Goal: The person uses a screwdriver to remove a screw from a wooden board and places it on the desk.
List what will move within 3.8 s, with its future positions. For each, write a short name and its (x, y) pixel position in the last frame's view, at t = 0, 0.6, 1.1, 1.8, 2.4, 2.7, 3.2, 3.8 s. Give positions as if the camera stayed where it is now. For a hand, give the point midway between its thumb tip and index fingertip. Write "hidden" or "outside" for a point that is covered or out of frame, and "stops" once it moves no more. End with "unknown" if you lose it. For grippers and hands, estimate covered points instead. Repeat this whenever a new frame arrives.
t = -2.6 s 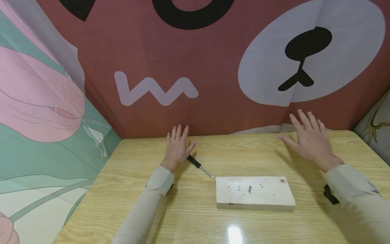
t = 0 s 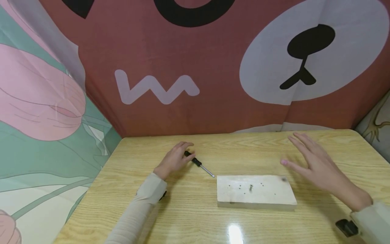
left hand: (196, 150) (197, 155) (197, 159) (196, 161) (195, 160) (194, 161) (194, 159) (196, 158)
right hand: (288, 148) (282, 160) (280, 170) (282, 181) (279, 188) stops

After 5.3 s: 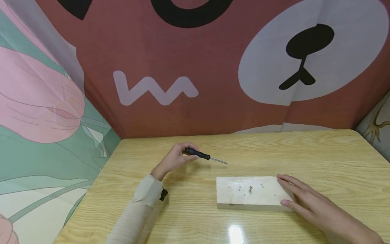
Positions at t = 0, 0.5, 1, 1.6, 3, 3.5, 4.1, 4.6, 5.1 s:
black-handled screwdriver: (207, 157) (205, 154) (206, 152) (210, 152) (231, 155) (241, 159) (250, 167) (251, 168) (253, 168)
left hand: (201, 155) (202, 153) (205, 151) (211, 148) (233, 145) (243, 149) (254, 157) (257, 157) (259, 158)

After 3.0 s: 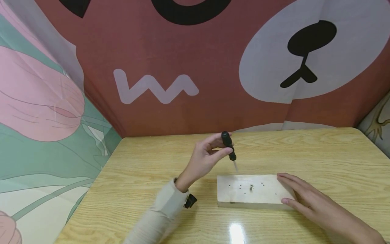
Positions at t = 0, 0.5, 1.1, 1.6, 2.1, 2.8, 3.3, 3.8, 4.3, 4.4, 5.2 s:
black-handled screwdriver: (232, 153) (242, 157) (250, 166) (252, 167) (253, 167) stops
left hand: (233, 143) (244, 147) (255, 156) (257, 156) (260, 157) (263, 163) (264, 160) (260, 162) stops

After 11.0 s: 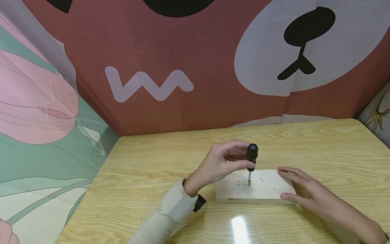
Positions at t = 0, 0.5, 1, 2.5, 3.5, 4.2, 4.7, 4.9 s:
black-handled screwdriver: (251, 165) (250, 164) (250, 163) (229, 152) (222, 155) (222, 154) (218, 153) (216, 153)
small metal screw: (249, 183) (249, 183) (249, 182) (249, 182) (246, 182) (247, 181) (268, 171) (274, 168)
left hand: (256, 159) (255, 158) (255, 158) (230, 149) (223, 152) (220, 153) (215, 152) (213, 153)
right hand: (280, 184) (281, 184) (281, 184) (263, 181) (248, 186) (250, 182) (268, 174) (275, 171)

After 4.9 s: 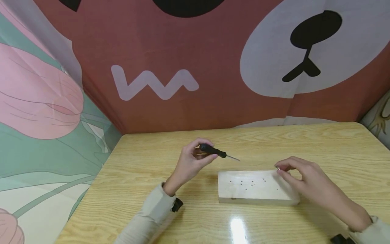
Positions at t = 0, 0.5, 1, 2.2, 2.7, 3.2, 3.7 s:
black-handled screwdriver: (220, 153) (214, 153) (207, 151) (192, 145) (190, 146) (190, 146) (192, 149)
small metal screw: (278, 169) (286, 168) (296, 162) (318, 160) (322, 160) stops
left hand: (217, 153) (210, 153) (203, 154) (188, 149) (187, 148) (186, 148) (188, 152)
right hand: (278, 172) (287, 169) (297, 165) (322, 162) (328, 162) (327, 165) (327, 165)

